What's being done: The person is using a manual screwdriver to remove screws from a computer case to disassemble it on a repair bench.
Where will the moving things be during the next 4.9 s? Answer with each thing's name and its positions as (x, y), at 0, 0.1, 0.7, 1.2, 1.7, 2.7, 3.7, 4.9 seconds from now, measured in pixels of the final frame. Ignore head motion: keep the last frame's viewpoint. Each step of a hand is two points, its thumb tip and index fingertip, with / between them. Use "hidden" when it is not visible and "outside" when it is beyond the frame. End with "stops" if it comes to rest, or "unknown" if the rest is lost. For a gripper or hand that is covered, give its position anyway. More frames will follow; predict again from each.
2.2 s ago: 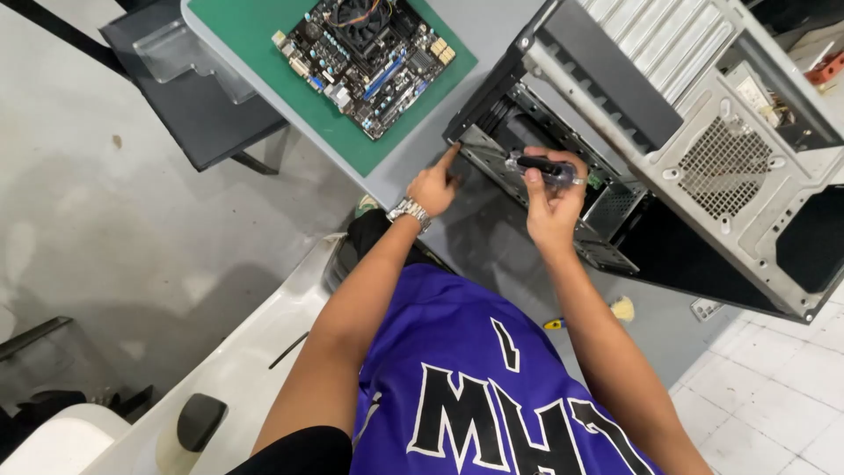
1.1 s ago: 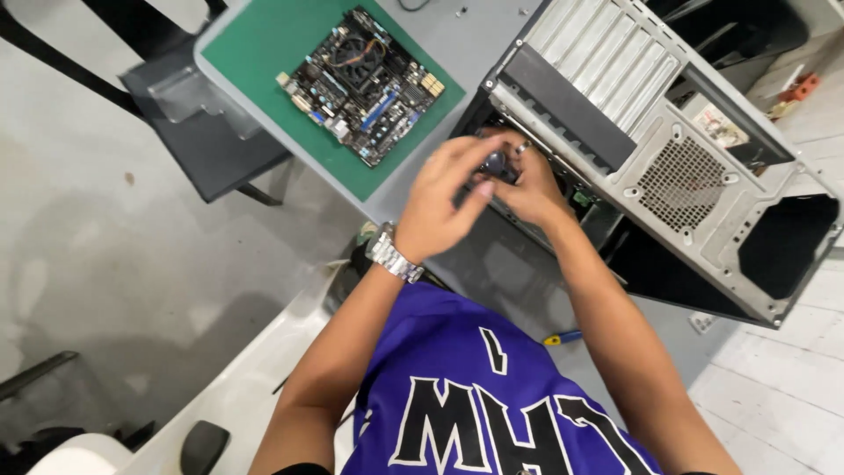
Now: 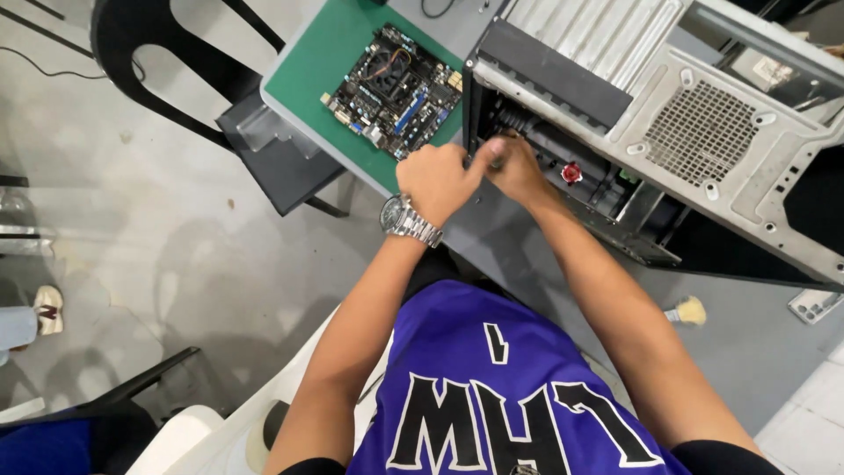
screwdriver with clear and black handle: (485, 158) (487, 159) (533, 195) (586, 314) (611, 337) (667, 322) (669, 264) (713, 250)
left hand: (495, 148)/(459, 174) (500, 149)/(459, 168) (455, 174)/(456, 178) (512, 253)/(499, 268) (486, 211)/(477, 199) (452, 190)/(454, 162) (606, 246)/(633, 232) (696, 267)/(702, 241)
right hand: (477, 145)/(486, 163) (479, 146)/(491, 167) (498, 186)/(495, 179) (539, 300)/(543, 296) (572, 305)/(577, 304) (663, 281)/(660, 286) (652, 246)/(655, 252) (667, 284)/(674, 288)

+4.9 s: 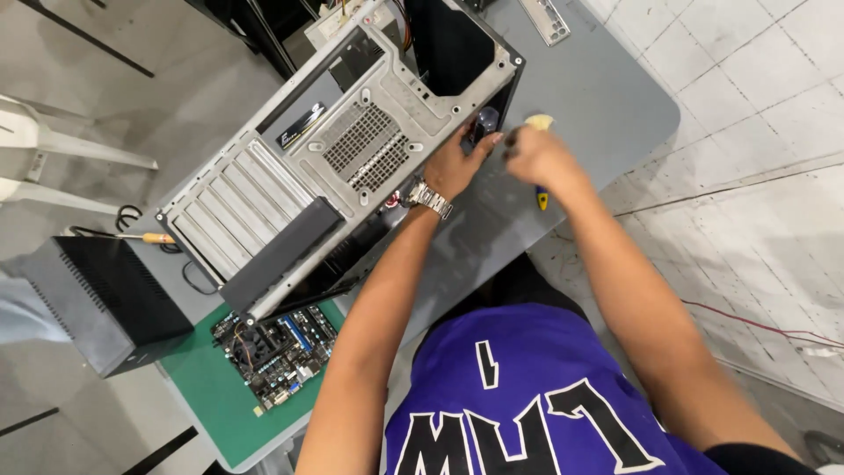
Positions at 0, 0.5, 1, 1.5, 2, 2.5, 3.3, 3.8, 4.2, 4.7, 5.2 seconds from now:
screwdriver with clear and black handle: (485, 123) (484, 127) (478, 153) (481, 141) (485, 148) (480, 155) (487, 162) (486, 167) (484, 166) (489, 162) (489, 152)
left hand: (496, 142)/(476, 126) (483, 148)/(473, 126) (485, 153)/(485, 134) (483, 153)/(478, 161) (493, 159)/(481, 168) (497, 157)/(486, 165) (488, 165)/(481, 166) (487, 166)/(481, 167) (489, 165)/(478, 173) (494, 151)/(482, 158) (504, 146)/(490, 167)
right hand: (508, 163)/(514, 154) (476, 141)/(506, 130) (502, 144)/(499, 145) (485, 162)/(493, 129) (487, 159)/(504, 138) (480, 180)/(482, 167) (496, 184)/(493, 160) (483, 192)/(500, 173) (496, 187)/(494, 182) (499, 178)/(500, 178) (490, 184)/(487, 181)

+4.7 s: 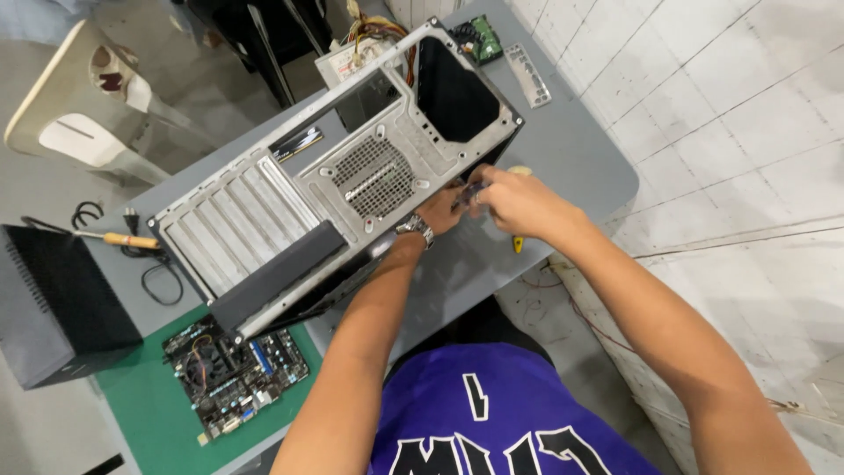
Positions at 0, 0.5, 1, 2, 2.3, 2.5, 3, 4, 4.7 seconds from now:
left hand: (475, 186)/(463, 191) (484, 182)/(469, 200) (472, 198)/(472, 177) (469, 204)/(473, 197) (472, 200)/(469, 200) (481, 203)/(475, 199) (476, 202)/(465, 195) (463, 198)/(463, 190) (463, 200)/(454, 178)
right hand: (482, 209)/(482, 209) (474, 213)/(471, 210) (454, 208)/(458, 195) (473, 184)/(485, 182) (468, 197)/(488, 170) (470, 192)/(477, 185) (473, 196)/(468, 186) (505, 169)/(474, 183) (500, 189)/(466, 174)

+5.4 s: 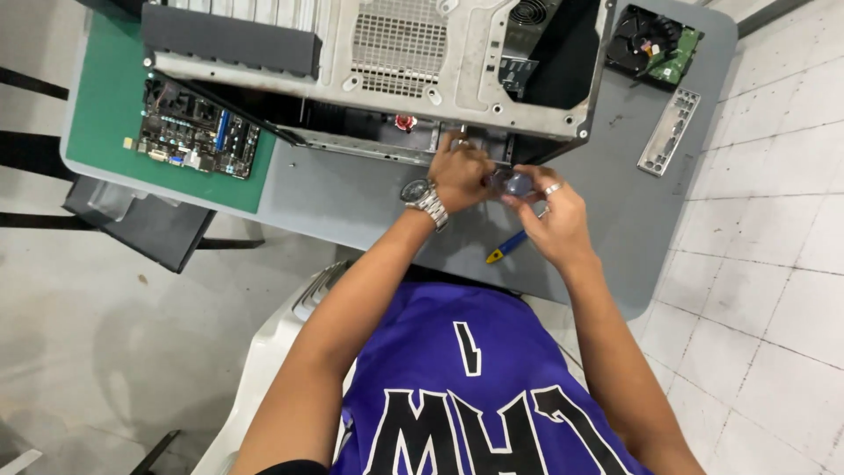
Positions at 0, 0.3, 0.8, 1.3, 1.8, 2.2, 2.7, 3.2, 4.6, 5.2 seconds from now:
screwdriver with clear and black handle: (512, 183) (549, 200) (547, 199) (556, 207) (492, 219) (499, 181) (397, 188) (367, 163) (596, 9) (521, 135)
open metal computer case: (376, 63) (376, 63) (376, 63) (376, 63) (376, 63) (376, 63) (348, 45) (342, 39) (518, 137) (503, 116)
left hand: (500, 183)/(484, 180) (461, 220)/(449, 216) (443, 253)/(443, 251) (432, 231)/(434, 231) (421, 235)/(426, 254) (328, 202)/(316, 193) (310, 158)/(310, 158) (291, 157)/(293, 132) (296, 165)/(301, 163) (261, 72)/(271, 63)
right hand: (505, 196)/(520, 170) (542, 212)/(563, 191) (539, 210)/(562, 190) (554, 220)/(577, 199) (504, 228)/(514, 208) (474, 190)/(490, 166) (379, 184)/(388, 158) (371, 145)/(372, 115) (580, 82)/(574, 11) unknown

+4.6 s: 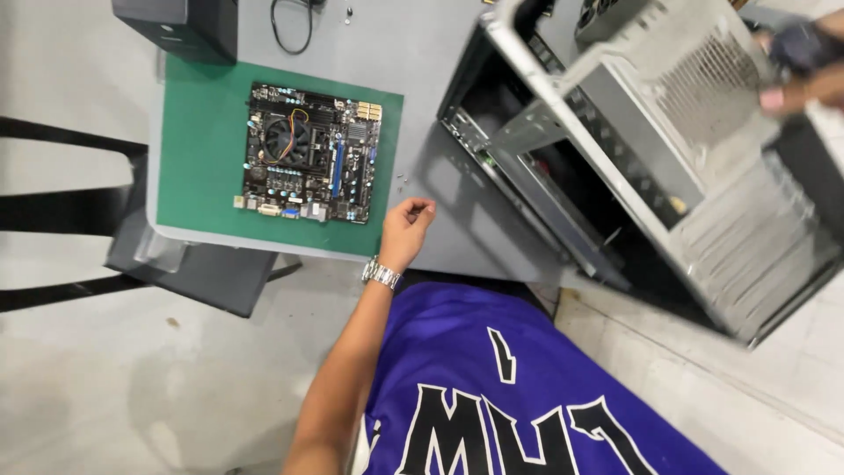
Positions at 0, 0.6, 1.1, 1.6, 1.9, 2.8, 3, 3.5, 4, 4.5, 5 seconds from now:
screwdriver with clear and black handle: (798, 47) (753, 182) (713, 304) (519, 267) (510, 258) (506, 253) (504, 244) (504, 200) (496, 186) (489, 177) (478, 185)
open metal computer case: (653, 158) (653, 143) (652, 129) (644, 127) stops
left hand: (429, 210)/(432, 206) (406, 123)/(407, 110) (436, 152)/(439, 148) (486, 232)/(475, 205) (487, 232)/(482, 208) (483, 225)/(478, 210) (477, 220)/(469, 208) (489, 201)/(487, 188) (477, 197)/(476, 193) (465, 189)/(468, 182) (459, 192)/(446, 200)

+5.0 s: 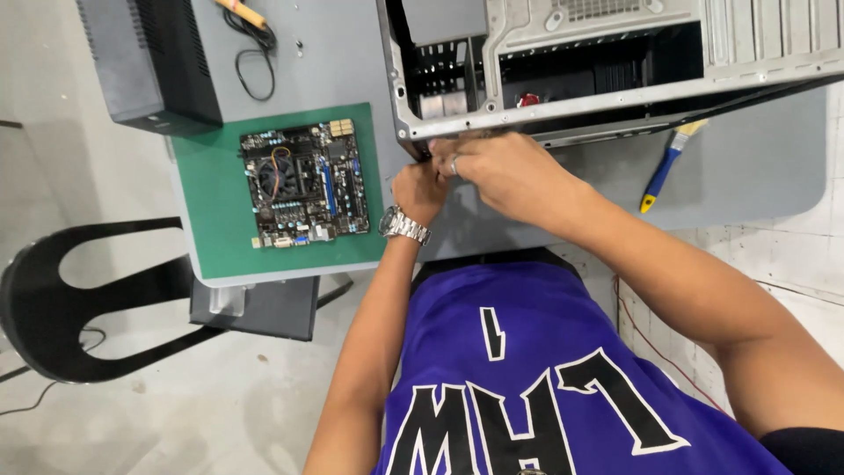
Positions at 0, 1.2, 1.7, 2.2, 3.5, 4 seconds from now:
left hand: (442, 172)/(432, 183) (459, 172)/(443, 178) (450, 174)/(442, 179) (449, 170)/(446, 170) stops
right hand: (463, 168)/(453, 174) (447, 183)/(458, 170) (445, 193)/(442, 173) (468, 179)/(460, 184) (443, 188)/(445, 147) (463, 191)/(436, 170)

